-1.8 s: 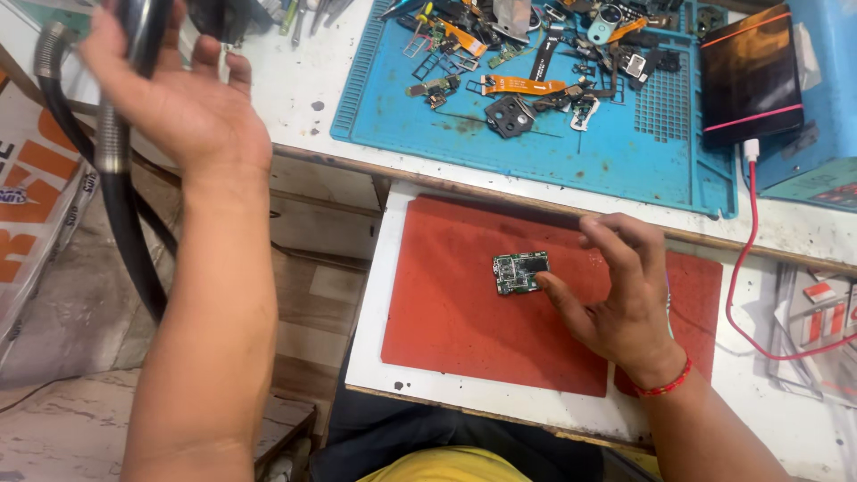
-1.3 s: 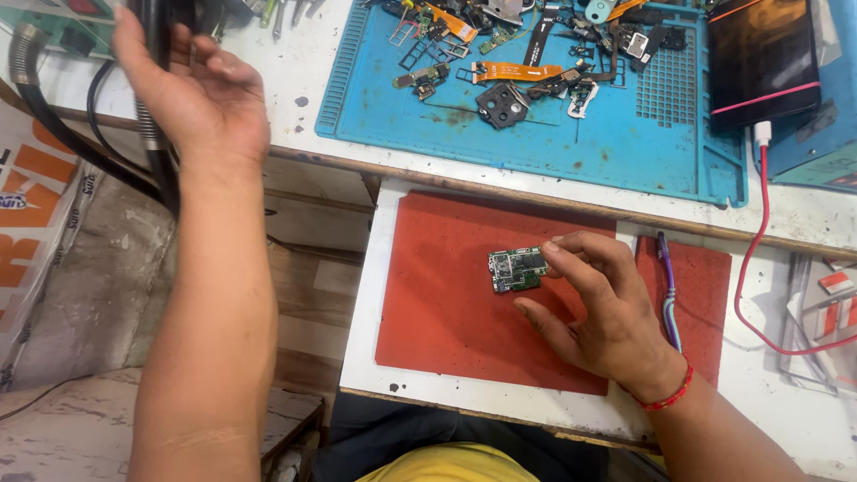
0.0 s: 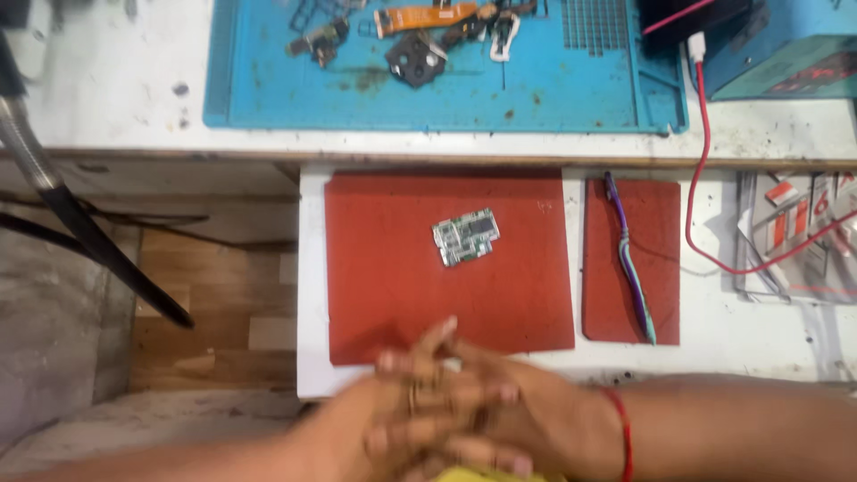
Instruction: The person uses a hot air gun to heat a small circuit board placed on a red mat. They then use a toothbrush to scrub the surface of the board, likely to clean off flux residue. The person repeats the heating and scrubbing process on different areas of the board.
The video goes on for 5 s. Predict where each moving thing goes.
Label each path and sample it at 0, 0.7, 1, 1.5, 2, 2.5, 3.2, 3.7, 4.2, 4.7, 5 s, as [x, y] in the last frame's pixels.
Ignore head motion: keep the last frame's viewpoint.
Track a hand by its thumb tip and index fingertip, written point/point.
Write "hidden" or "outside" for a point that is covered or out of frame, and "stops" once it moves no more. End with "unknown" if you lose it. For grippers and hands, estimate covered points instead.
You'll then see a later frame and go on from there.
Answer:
small green circuit board: [465, 237] [450, 240] [446, 241] [446, 238] [444, 232] [439, 236] [448, 230] [451, 220] [446, 226] [455, 226] [452, 229]
purple toothbrush: [627, 254] [584, 259] [489, 248] [467, 275] [477, 260] [485, 231] [456, 267] [477, 247] [480, 225] [467, 266] [482, 268]
left hand: [444, 439]/[514, 409] [450, 273]/[426, 222] [451, 280]/[418, 227] [447, 277]/[416, 215] [438, 263]/[417, 224] [435, 262]/[415, 221] [438, 267]/[420, 188] [440, 261]/[419, 213] [440, 263]/[424, 201] [442, 265]/[423, 194] [442, 264]/[421, 189]
right hand: [448, 446]/[382, 461] [589, 288]/[598, 264] [524, 301]/[492, 255] [526, 316]/[489, 258] [504, 300]/[486, 256] [524, 306]/[486, 250] [508, 314]/[469, 254] [518, 309]/[483, 252] [515, 291]/[481, 237] [506, 307]/[469, 246] [523, 313]/[491, 258]

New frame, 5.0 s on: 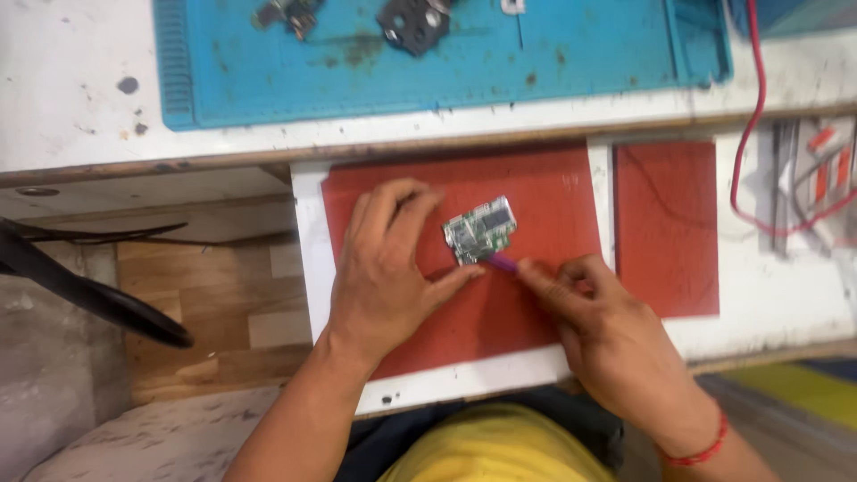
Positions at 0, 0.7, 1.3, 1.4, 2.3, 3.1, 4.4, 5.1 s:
purple toothbrush: [518, 268] [524, 247] [501, 264] [511, 266] [527, 223] [501, 270] [500, 255] [512, 267]
left hand: [473, 268]/[441, 193] [476, 265]/[442, 220] [473, 279]/[442, 224] [473, 279]/[445, 222] [472, 269]/[442, 220] [469, 266]/[443, 221] [470, 266]/[443, 215] [474, 272]/[442, 223]
right hand: [562, 304]/[521, 252] [566, 312]/[527, 251] [571, 307]/[523, 246] [567, 311]/[515, 254] [562, 288]/[522, 237] [555, 300]/[512, 251] [555, 286]/[515, 240] [568, 307]/[525, 252]

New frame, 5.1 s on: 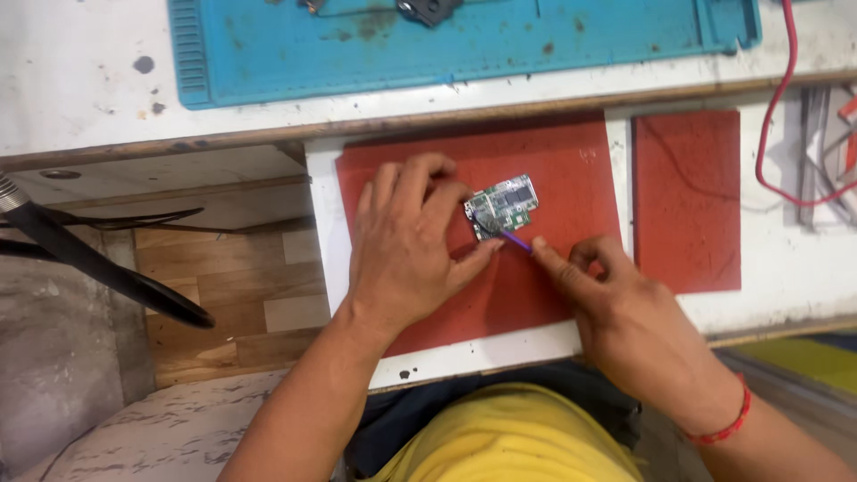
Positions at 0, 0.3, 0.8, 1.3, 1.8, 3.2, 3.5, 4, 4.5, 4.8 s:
purple toothbrush: [530, 249] [552, 213] [540, 245] [510, 255] [529, 220] [504, 233] [534, 217] [525, 259] [515, 251] [536, 205]
left hand: [492, 253]/[461, 202] [492, 260]/[456, 215] [493, 253]/[455, 211] [497, 259]/[454, 214] [495, 257]/[454, 218] [488, 258]/[461, 208] [492, 259]/[465, 200] [489, 259]/[468, 191] [489, 257]/[465, 205] [488, 255]/[463, 202]
right hand: [587, 291]/[545, 234] [584, 290]/[548, 230] [570, 289]/[536, 229] [572, 302]/[530, 245] [572, 283]/[534, 228] [561, 287]/[512, 228] [577, 288]/[539, 234] [580, 297]/[529, 230] [582, 299]/[532, 230] [583, 285]/[534, 220]

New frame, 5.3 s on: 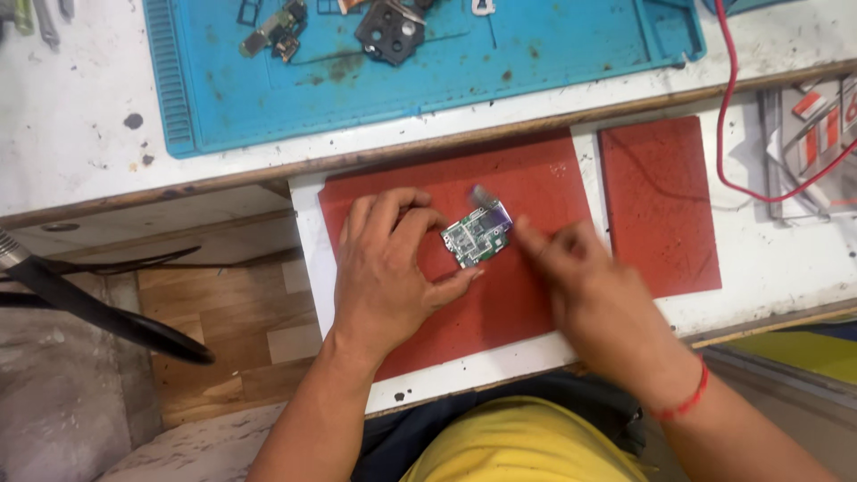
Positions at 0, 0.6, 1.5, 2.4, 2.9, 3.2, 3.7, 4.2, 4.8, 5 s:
purple toothbrush: [512, 225] [517, 228] [515, 243] [520, 216] [523, 223] [505, 249] [506, 261] [499, 258] [511, 240] [534, 230]
left hand: [472, 273]/[442, 224] [472, 272]/[445, 229] [468, 274]/[437, 236] [471, 270]/[433, 239] [470, 273]/[434, 243] [469, 272]/[437, 235] [470, 271]/[440, 232] [470, 271]/[439, 230] [472, 270]/[444, 221] [472, 272]/[442, 229]
right hand: [552, 277]/[514, 224] [563, 293]/[522, 240] [568, 305]/[516, 246] [565, 281]/[522, 229] [559, 281]/[520, 226] [565, 290]/[518, 230] [557, 292]/[516, 243] [551, 295]/[502, 238] [564, 285]/[521, 226] [574, 283]/[530, 227]

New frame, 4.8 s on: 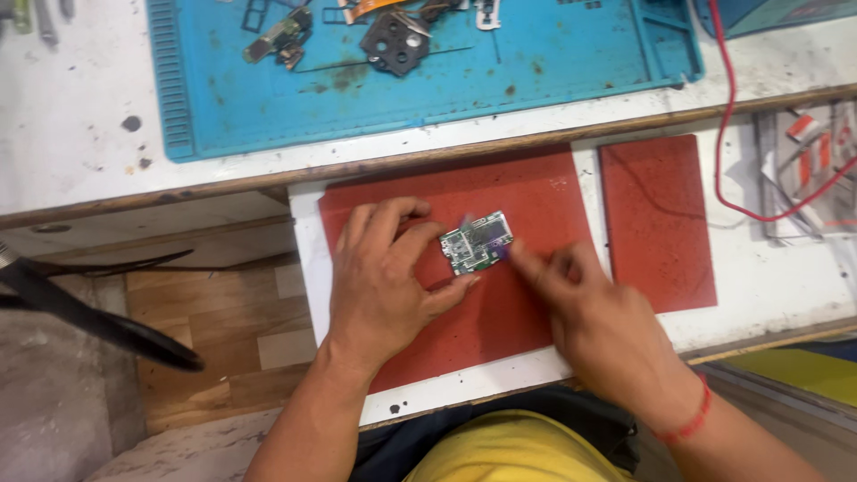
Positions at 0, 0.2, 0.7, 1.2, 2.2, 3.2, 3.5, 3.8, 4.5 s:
purple toothbrush: [506, 250] [528, 240] [508, 250] [521, 275] [488, 283] [491, 266] [513, 243] [508, 248] [486, 260]
left hand: [468, 280]/[440, 231] [467, 282]/[438, 239] [471, 287]/[431, 255] [470, 285]/[433, 244] [467, 282]/[437, 234] [467, 298]/[433, 247] [450, 426]/[415, 448] [282, 406]/[297, 402] [350, 264]/[356, 262]
right hand: [558, 295]/[515, 236] [568, 293]/[525, 237] [556, 286]/[519, 233] [569, 313]/[523, 251] [559, 308]/[502, 256] [560, 306]/[506, 255] [569, 302]/[520, 253] [561, 289]/[513, 243] [550, 301]/[496, 245]

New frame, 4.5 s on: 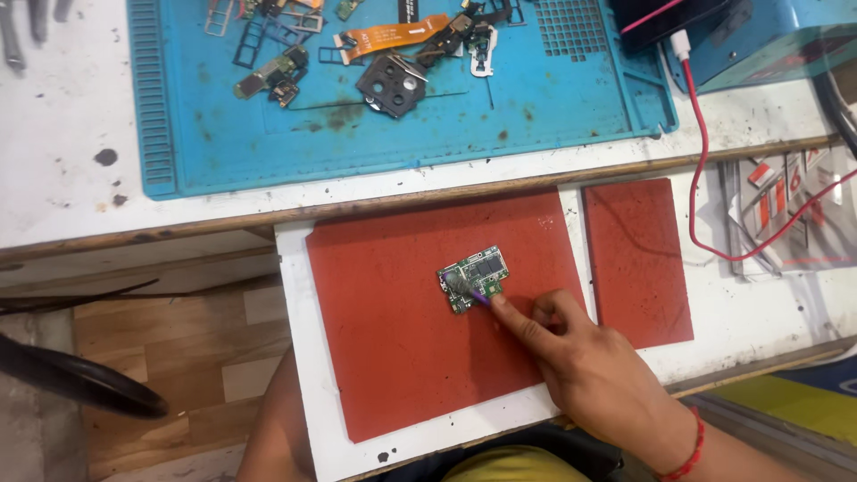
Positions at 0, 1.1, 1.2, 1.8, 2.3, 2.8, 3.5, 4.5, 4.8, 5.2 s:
small green circuit board: [473, 278] [473, 278] [473, 278] [473, 278] [473, 278] [483, 278] [485, 275] [497, 277] [491, 277] [488, 272]
purple toothbrush: [489, 304] [493, 294] [510, 279] [488, 305] [514, 294] [509, 299] [513, 299] [504, 300] [529, 272] [523, 272]
left hand: [337, 300]/[342, 297] [341, 294]/[341, 288] [340, 297]/[339, 291] [172, 381]/[196, 400] [487, 327]/[461, 267] [476, 320]/[453, 274] [479, 325]/[454, 278] [496, 326]/[465, 279] [490, 322]/[460, 277] [482, 318]/[454, 273]
right hand: [551, 345]/[499, 290] [541, 342]/[504, 292] [543, 330]/[512, 281] [548, 343]/[500, 287] [558, 346]/[515, 289] [554, 338]/[512, 286] [564, 345]/[514, 289] [555, 345]/[518, 297] [569, 327]/[524, 270] [564, 325]/[523, 272]

